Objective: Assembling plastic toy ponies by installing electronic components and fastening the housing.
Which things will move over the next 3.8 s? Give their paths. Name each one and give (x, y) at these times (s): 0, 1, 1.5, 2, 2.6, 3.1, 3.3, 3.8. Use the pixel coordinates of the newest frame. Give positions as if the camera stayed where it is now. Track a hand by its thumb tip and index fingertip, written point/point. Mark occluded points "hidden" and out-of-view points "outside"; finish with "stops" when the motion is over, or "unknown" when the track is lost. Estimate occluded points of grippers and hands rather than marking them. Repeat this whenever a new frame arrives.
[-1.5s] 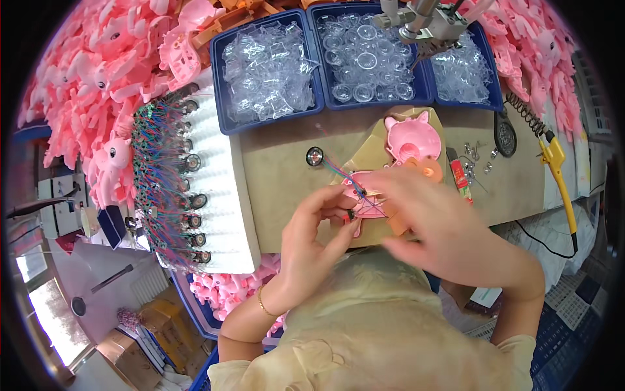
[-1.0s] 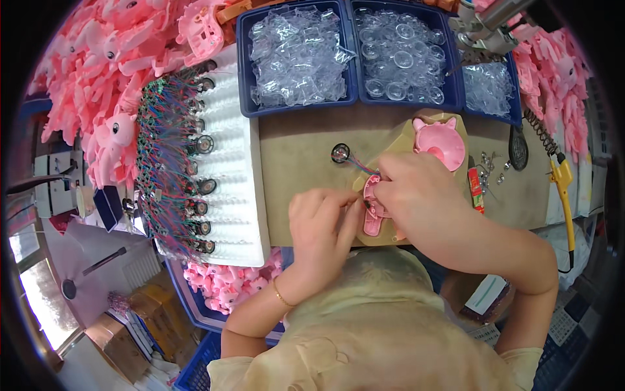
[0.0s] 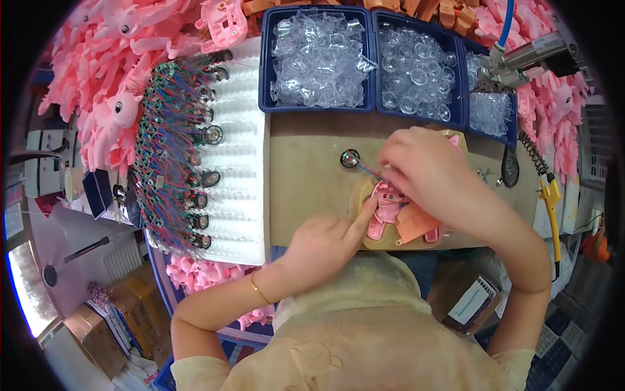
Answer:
orange plastic gearbox: (415, 222) (410, 207) (396, 246) (404, 243) stops
small round speaker with wiring harness: (359, 164) (382, 147) (390, 156) (392, 142) (381, 152) (387, 153) (406, 172) (376, 154)
left hand: (352, 239)/(373, 201) (395, 167)/(393, 164) (401, 178)/(403, 173) (405, 161)/(404, 159) (400, 183)/(402, 171) (403, 182)/(407, 164) (404, 184)/(405, 167) (403, 179)/(407, 168)
right hand: (389, 178)/(389, 167) (441, 201)/(440, 185) (423, 257)/(425, 250) (438, 151)/(435, 145) (438, 208)/(437, 197) (433, 231)/(435, 227) (425, 217)/(430, 210) (409, 204)/(409, 198)

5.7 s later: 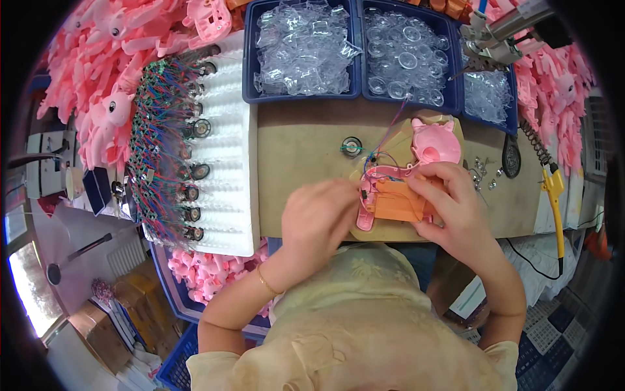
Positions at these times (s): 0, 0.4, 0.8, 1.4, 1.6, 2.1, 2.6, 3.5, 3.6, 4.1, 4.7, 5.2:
orange plastic gearbox: (403, 201) (404, 197) (398, 198) (416, 191) (419, 192) (420, 188) (417, 190) (411, 190) stops
small round speaker with wiring harness: (360, 152) (360, 152) (360, 152) (360, 152) (360, 152) (360, 152) (360, 152) (397, 144) (401, 144) (449, 178) (423, 152) (423, 160)
left hand: (352, 200)/(355, 173) (351, 226)/(366, 201) (346, 227)/(362, 201) (388, 214)/(409, 181) (390, 212)/(413, 181) (398, 205)/(412, 177) (393, 208)/(414, 179) (387, 175)/(383, 160) (386, 180)/(386, 168) (386, 192)/(391, 181) (379, 222)/(400, 206) (376, 222)/(401, 201)
right hand: (422, 218)/(414, 183) (421, 223)/(415, 179) (418, 218)/(411, 183) (435, 220)/(441, 181) (433, 215)/(438, 179) (431, 204)/(440, 181) (425, 205)/(435, 190) (426, 165)/(417, 152) (441, 175)/(432, 154) (441, 185)/(443, 174) (427, 160)/(431, 148) (428, 164)/(427, 153)

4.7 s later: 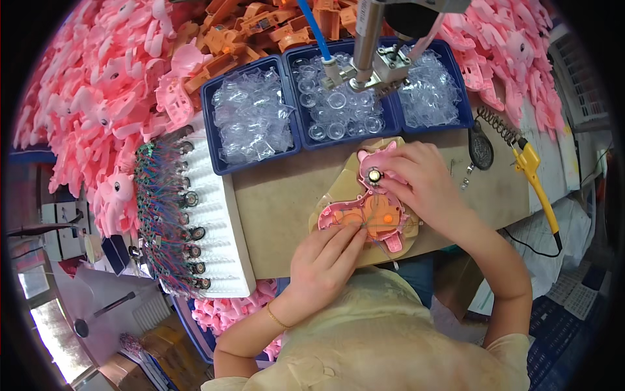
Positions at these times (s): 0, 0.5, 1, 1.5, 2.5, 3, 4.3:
left hand: (352, 251)/(365, 233) (351, 251)/(366, 229) (352, 252)/(366, 230) (360, 251)/(371, 228) (361, 259)/(381, 238) (353, 262)/(379, 239) (364, 265)/(373, 244)
right hand: (384, 184)/(385, 172) (386, 188)/(382, 177) (385, 189)/(386, 178) (393, 201)/(399, 190) (413, 245)/(417, 239) (409, 215)/(406, 208) (410, 229)/(408, 219)

